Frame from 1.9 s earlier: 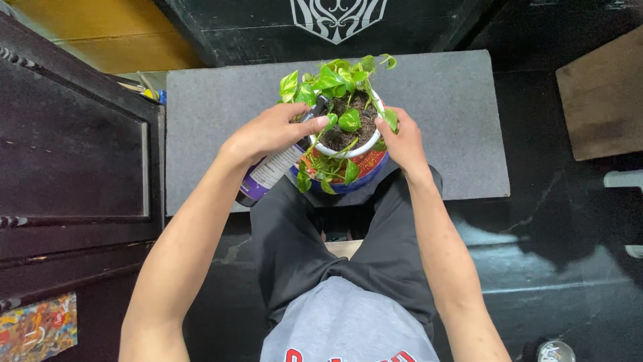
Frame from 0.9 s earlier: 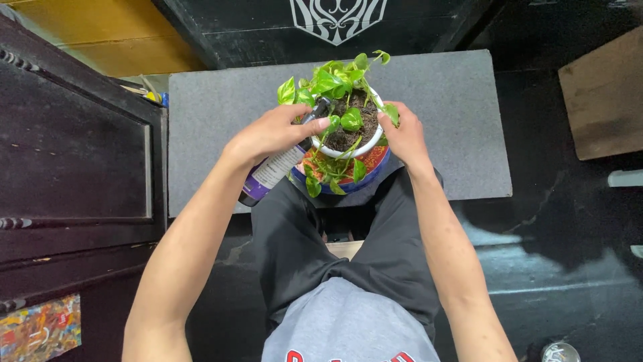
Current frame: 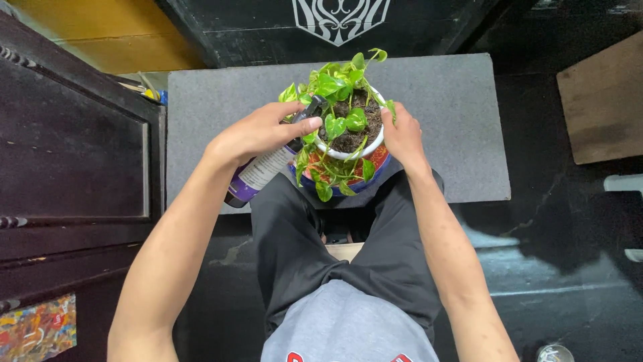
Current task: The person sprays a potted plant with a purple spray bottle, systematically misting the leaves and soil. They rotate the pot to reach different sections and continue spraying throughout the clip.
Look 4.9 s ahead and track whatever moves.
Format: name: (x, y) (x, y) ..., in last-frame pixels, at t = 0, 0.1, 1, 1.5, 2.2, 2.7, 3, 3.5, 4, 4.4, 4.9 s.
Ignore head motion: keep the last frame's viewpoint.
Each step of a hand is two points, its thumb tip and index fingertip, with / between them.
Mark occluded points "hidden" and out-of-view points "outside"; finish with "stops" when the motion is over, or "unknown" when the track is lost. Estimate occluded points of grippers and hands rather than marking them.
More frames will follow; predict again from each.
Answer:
purple spray bottle: (267, 164) (266, 164) (266, 160) (274, 166) (282, 164) (285, 167) (287, 167) (290, 167) (286, 165) (285, 163) (282, 168)
left hand: (317, 119)/(303, 110) (314, 120)/(301, 111) (312, 117)/(302, 110) (323, 122)/(311, 114) (335, 123)/(318, 112) (335, 127)/(318, 114) (333, 126)/(319, 115) (339, 128)/(322, 111) (332, 124)/(316, 109) (328, 121)/(313, 109) (320, 127)/(311, 119)
right hand: (383, 111)/(382, 107) (384, 110)/(382, 107) (382, 124)/(384, 133) (380, 123)/(383, 125) (386, 113)/(383, 115) (382, 113)/(379, 109) (384, 111)/(381, 106) (380, 114)/(381, 109) (380, 113)/(381, 107) (384, 111)/(380, 107) (383, 102)/(381, 96)

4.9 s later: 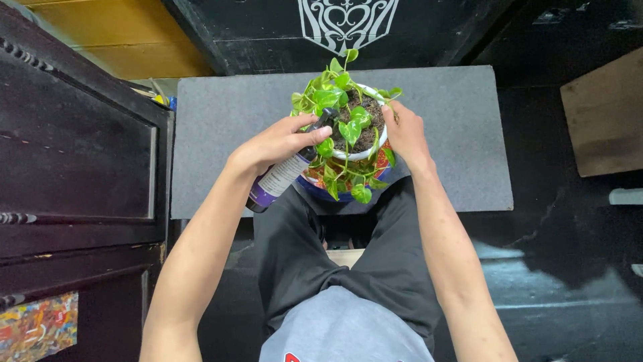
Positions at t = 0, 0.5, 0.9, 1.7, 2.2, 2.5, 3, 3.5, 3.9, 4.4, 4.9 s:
left hand: (323, 130)/(315, 122) (336, 127)/(320, 121) (326, 122)/(316, 117) (331, 124)/(321, 117) (330, 125)/(322, 117) (334, 126)/(327, 119) (338, 131)/(331, 122) (335, 129)/(322, 121) (331, 121)/(320, 117) (333, 117)/(325, 114) (340, 122)/(327, 116)
right hand: (386, 108)/(383, 102) (373, 133)/(393, 127) (374, 133)/(392, 119) (381, 121)/(388, 103) (386, 123)/(391, 107) (386, 119)/(391, 103) (389, 113)/(391, 97) (385, 123)/(406, 107) (377, 135)/(394, 129) (379, 133)/(382, 135) (379, 133)/(384, 135)

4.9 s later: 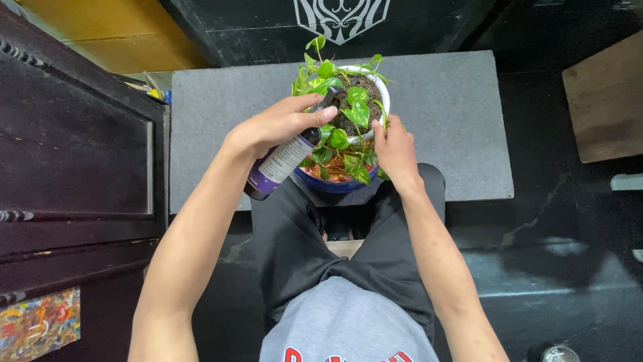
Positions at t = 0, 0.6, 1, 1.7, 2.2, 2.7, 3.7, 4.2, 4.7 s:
left hand: (335, 112)/(322, 106) (337, 121)/(321, 111) (331, 124)/(328, 118) (333, 124)/(319, 115) (341, 122)/(324, 112) (330, 120)/(322, 110) (332, 133)/(326, 123) (324, 128)/(322, 122) (327, 128)/(315, 114)

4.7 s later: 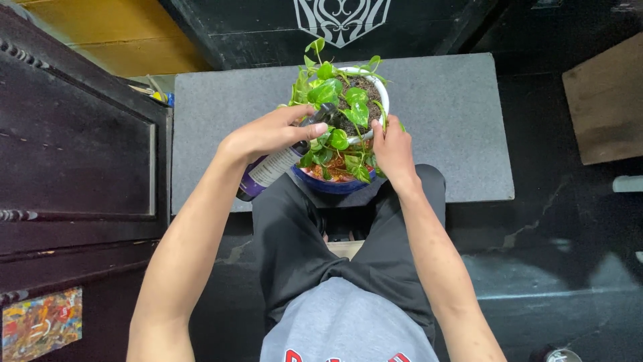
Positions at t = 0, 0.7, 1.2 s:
left hand: (326, 127)/(315, 114) (316, 120)/(312, 113) (310, 117)/(309, 111)

